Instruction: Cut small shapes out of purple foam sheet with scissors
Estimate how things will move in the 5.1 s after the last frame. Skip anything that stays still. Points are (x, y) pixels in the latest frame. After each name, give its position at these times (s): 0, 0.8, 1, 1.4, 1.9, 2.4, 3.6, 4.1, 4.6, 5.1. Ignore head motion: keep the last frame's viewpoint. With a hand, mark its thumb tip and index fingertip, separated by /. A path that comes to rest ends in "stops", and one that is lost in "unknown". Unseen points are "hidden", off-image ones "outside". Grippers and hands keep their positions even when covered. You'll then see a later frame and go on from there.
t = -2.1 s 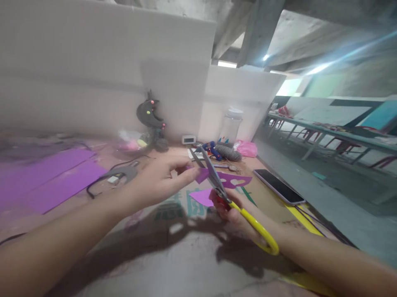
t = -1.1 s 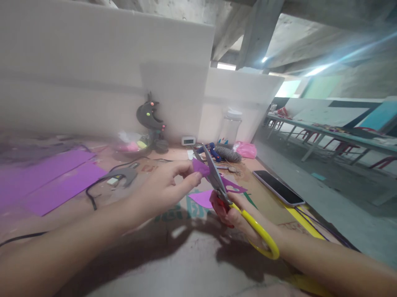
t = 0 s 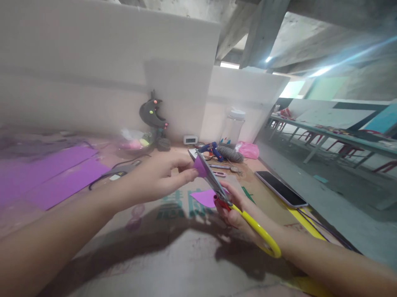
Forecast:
left hand: (198, 172)/(198, 178) (201, 170)/(189, 181) (202, 170)/(191, 181) (202, 169)/(192, 182) (202, 170)/(192, 182) (202, 172)/(189, 183) (202, 169)/(197, 181) (198, 169)/(193, 181) (198, 169)/(186, 181) (198, 170)/(186, 181)
right hand: (227, 215)/(210, 186) (231, 218)/(210, 190) (232, 218)/(209, 190) (233, 217)/(209, 191) (232, 218)/(211, 195) (229, 216)/(212, 192) (231, 215)/(211, 198) (230, 215)/(209, 197) (227, 216)/(208, 200) (227, 217)/(209, 203)

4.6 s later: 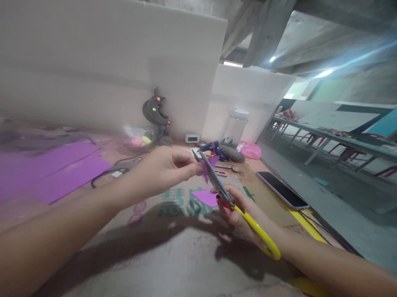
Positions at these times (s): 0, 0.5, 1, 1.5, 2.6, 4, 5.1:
purple foam scrap with cutout holes: (210, 167) (209, 166) (209, 165) (227, 172) (220, 171) (205, 166) (201, 154)
left hand: (202, 168)/(189, 179) (202, 168)/(189, 179) (204, 169)/(198, 180) (207, 174)/(206, 187) (204, 169)/(206, 179) (198, 160)/(191, 175) (204, 162)/(200, 173)
right hand: (231, 215)/(211, 198) (231, 216)/(212, 201) (232, 215)/(213, 199) (236, 214)/(211, 190) (231, 208)/(217, 201) (228, 211)/(219, 206) (229, 212)/(215, 202)

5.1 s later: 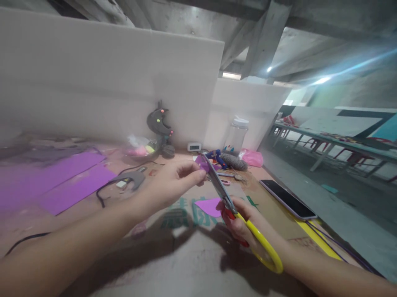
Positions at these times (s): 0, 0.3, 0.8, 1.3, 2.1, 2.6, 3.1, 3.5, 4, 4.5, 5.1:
scissors with yellow and red handles: (234, 214) (234, 215) (232, 215) (233, 215) (234, 213) (234, 214) (234, 214) (234, 213) (234, 213) (233, 212) (238, 186)
purple foam scrap with cutout holes: (203, 164) (204, 164) (204, 169) (204, 168) (202, 165) (199, 161) (200, 161) (199, 159) (199, 159) (198, 159) (202, 203)
small purple foam cutout: hidden hidden (208, 180) (208, 180) (208, 180) (207, 179) (207, 180) (207, 180) (207, 181) (207, 181) (168, 184)
left hand: (206, 172)/(202, 183) (206, 176)/(206, 185) (209, 184)/(206, 193) (209, 184)/(206, 194) (205, 183)/(203, 192) (201, 180)/(202, 189) (201, 182)/(203, 190) (201, 180)/(202, 190) (201, 181)/(201, 191) (203, 180)/(204, 191) (169, 183)/(160, 186)

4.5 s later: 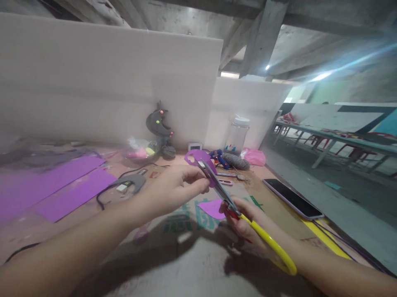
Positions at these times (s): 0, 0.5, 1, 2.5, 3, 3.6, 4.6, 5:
scissors with yellow and red handles: (239, 215) (242, 187) hidden (233, 186) stops
purple foam scrap with cutout holes: (200, 160) outside stops
small purple foam cutout: (210, 183) (170, 186) (163, 190) (163, 190) (163, 190) hidden (166, 177) (160, 173)
left hand: (206, 182)/(207, 193) (171, 185)/(162, 189) (160, 184)/(153, 187) (205, 218)/(208, 216) (202, 214)/(204, 212) (161, 198)/(167, 192) (164, 184)/(167, 183) (164, 186)/(166, 177)
right hand: (240, 226)/(220, 214) (230, 191)/(230, 184) unknown

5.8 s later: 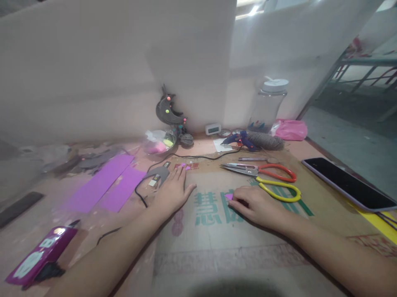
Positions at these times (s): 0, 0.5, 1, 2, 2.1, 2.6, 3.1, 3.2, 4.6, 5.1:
fan-shaped purple foam piece: (230, 197) (242, 200) (245, 197) (246, 198) (245, 199) (243, 197) stops
left hand: (193, 184)/(187, 168) (223, 207)/(228, 198) (245, 199)/(240, 191) (246, 203)/(241, 189) (246, 202)/(241, 187) (247, 204)/(243, 188) (247, 206)/(241, 183) (245, 206)/(242, 185) (245, 206)/(239, 186) (244, 205)/(240, 188)
right hand: (228, 201)/(238, 209) (238, 179)/(249, 191) (250, 194)/(261, 209) (246, 182)/(251, 193) (248, 191)/(255, 201) (247, 186)/(246, 191) (255, 176)/(251, 179) (254, 177)/(250, 180) (257, 173)/(253, 177) (257, 174)/(253, 177)

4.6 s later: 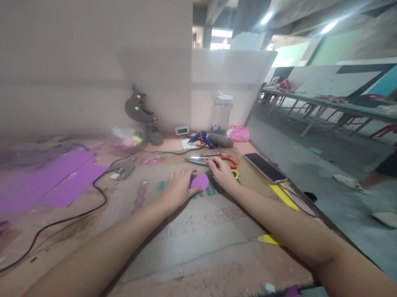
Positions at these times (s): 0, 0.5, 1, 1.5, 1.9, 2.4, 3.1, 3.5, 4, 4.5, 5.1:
scissors with yellow and red handles: (214, 162) (214, 162) (214, 162) (214, 162) (214, 162) (214, 162) (214, 162) (214, 162) (214, 162) (214, 168) (220, 178)
fan-shaped purple foam piece: (200, 182) (200, 182) (198, 183) (200, 182) (197, 179) (197, 171) (196, 169) (199, 168) (199, 164) (193, 153) (179, 144)
left hand: (201, 188)/(198, 173) (200, 188)/(199, 175) (197, 190)/(192, 178) (198, 188)/(195, 181) (197, 184)/(199, 169) (194, 168)/(197, 165) (192, 166)/(192, 170) (193, 168)/(191, 175) (192, 167)/(189, 175) (185, 157)/(182, 162) (173, 151)/(169, 156)
right hand: (209, 161)/(207, 165) (209, 161)/(207, 165) (210, 162)/(207, 166) (209, 163)/(206, 167) (209, 163)/(206, 166) (203, 170)/(206, 176) (203, 169)/(206, 176) (207, 165)/(209, 171) (209, 163)/(207, 169) (216, 172)/(209, 162) (210, 181)/(209, 171)

